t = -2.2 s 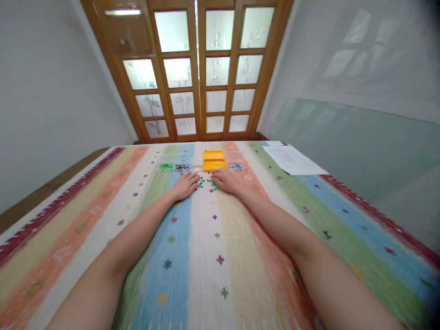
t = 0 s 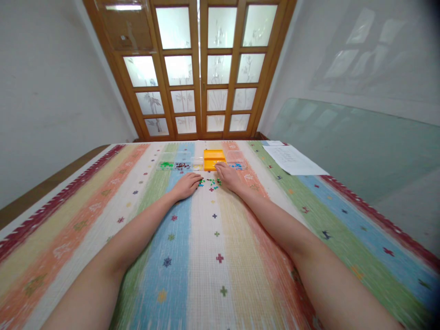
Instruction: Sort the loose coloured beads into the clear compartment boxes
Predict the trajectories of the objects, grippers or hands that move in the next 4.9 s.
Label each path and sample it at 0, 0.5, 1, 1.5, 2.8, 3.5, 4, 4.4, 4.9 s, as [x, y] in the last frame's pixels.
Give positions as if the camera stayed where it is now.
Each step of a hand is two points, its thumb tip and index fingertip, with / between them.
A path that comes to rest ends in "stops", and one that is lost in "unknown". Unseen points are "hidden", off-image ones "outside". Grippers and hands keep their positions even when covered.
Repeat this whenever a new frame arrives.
small blue bead: hidden hidden hidden hidden hidden hidden hidden [205, 180] [213, 173]
left hand: [199, 183]/[204, 179] [200, 184]/[206, 181] [203, 187]/[207, 181] [194, 176]/[198, 173] [190, 181]/[192, 181] [189, 178]/[191, 178] [202, 180]/[199, 179] [204, 181]/[201, 180] [200, 180]/[199, 181]
right hand: [217, 169]/[213, 170] [232, 160]/[228, 159] [217, 169]/[214, 171] [218, 170]/[215, 171] [216, 173]/[213, 174] [215, 173]/[213, 174] [207, 181]/[206, 180] [206, 181]/[206, 183] [215, 173]/[213, 174]

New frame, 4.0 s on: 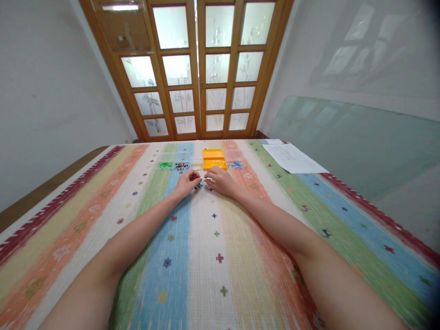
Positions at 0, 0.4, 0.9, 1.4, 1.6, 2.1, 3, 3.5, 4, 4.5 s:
small blue bead: hidden [205, 180] [213, 173] [235, 162] hidden hidden hidden hidden hidden hidden
small blue bead: hidden hidden hidden hidden hidden [208, 179] [213, 179] [235, 160] [239, 160] hidden
left hand: [201, 180]/[199, 179] [204, 181]/[201, 180] [199, 180]/[199, 181] [190, 186]/[193, 186] [191, 188]/[194, 187] [194, 187]/[194, 187] [188, 180]/[189, 182] stops
right hand: [206, 180]/[205, 180] [206, 181]/[205, 183] [214, 173]/[212, 174] [236, 161]/[235, 164] [227, 165]/[227, 167] [211, 181]/[208, 182] [216, 181]/[214, 182] [235, 160]/[235, 161] [240, 159]/[238, 158] [234, 163]/[231, 163]

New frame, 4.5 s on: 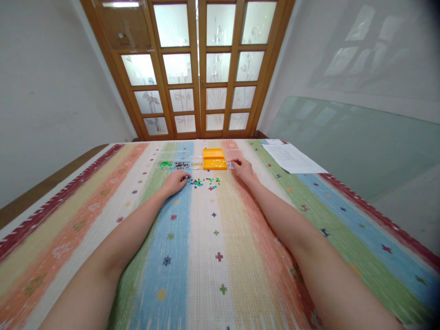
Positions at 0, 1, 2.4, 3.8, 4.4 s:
left hand: [187, 180]/[191, 178] [176, 171]/[177, 170] [185, 176]/[190, 177] [189, 182]/[189, 183] [190, 179]/[190, 180]
right hand: [234, 163]/[230, 162] [226, 168]/[222, 169] [225, 170]/[222, 170] stops

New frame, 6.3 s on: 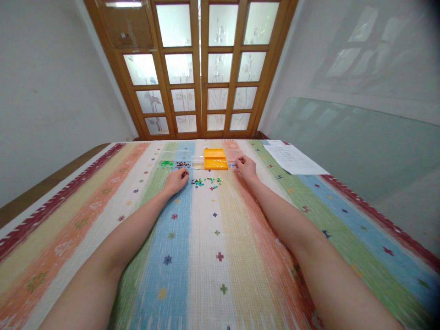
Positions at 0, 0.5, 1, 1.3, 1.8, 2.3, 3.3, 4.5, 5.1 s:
small green bead: [188, 173] [171, 166] hidden hidden hidden hidden hidden hidden hidden
small dark bead: hidden hidden hidden [194, 181] [191, 179] [181, 167] [177, 164] hidden hidden
left hand: [188, 177]/[189, 176] [170, 166]/[171, 164] [179, 171]/[182, 169] [192, 182]/[194, 181] [190, 180]/[191, 181] [182, 169]/[182, 169] [180, 167]/[179, 161] [189, 176]/[193, 170] [206, 189]/[211, 183]
right hand: [237, 161]/[235, 161] [235, 162]/[234, 163] [231, 165]/[228, 165] [229, 166]/[227, 166] [228, 167]/[226, 167] [227, 168]/[225, 169] [224, 169]/[222, 171] [213, 174]/[208, 170] [220, 169]/[218, 162]

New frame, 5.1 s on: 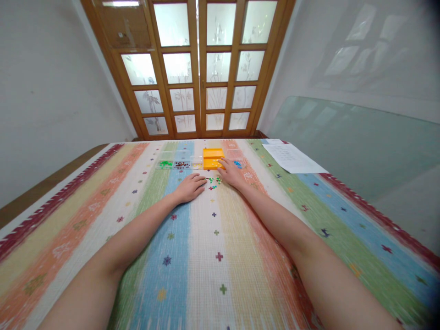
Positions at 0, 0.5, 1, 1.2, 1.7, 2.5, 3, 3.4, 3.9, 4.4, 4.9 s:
left hand: [205, 188]/[210, 183] [201, 185]/[206, 181] [177, 169]/[180, 164] [172, 167]/[174, 163] [170, 171]/[174, 165] [197, 184]/[201, 179] [195, 180]/[198, 179] [191, 177]/[195, 175] [183, 169]/[187, 164] [189, 178]/[193, 176] [192, 181]/[194, 182]

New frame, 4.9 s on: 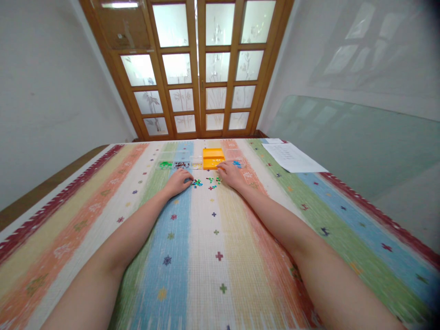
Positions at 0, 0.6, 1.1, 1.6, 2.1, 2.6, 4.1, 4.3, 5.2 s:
small blue bead: hidden hidden [216, 183] [222, 170] [236, 160] hidden hidden hidden hidden
left hand: [192, 182]/[194, 182] [192, 182]/[193, 183] [192, 182]/[192, 183] [191, 185]/[191, 186] [193, 187]/[193, 188] [193, 187]/[194, 188] [198, 183]/[199, 182] [203, 192]/[203, 178] [206, 182]/[204, 178]
right hand: [220, 169]/[216, 169] [218, 171]/[215, 172] [219, 187]/[217, 185] [223, 173]/[222, 172] [235, 160]/[236, 159] [236, 160]/[234, 158] [218, 172]/[215, 172] [211, 187]/[208, 176] [216, 179]/[217, 177]

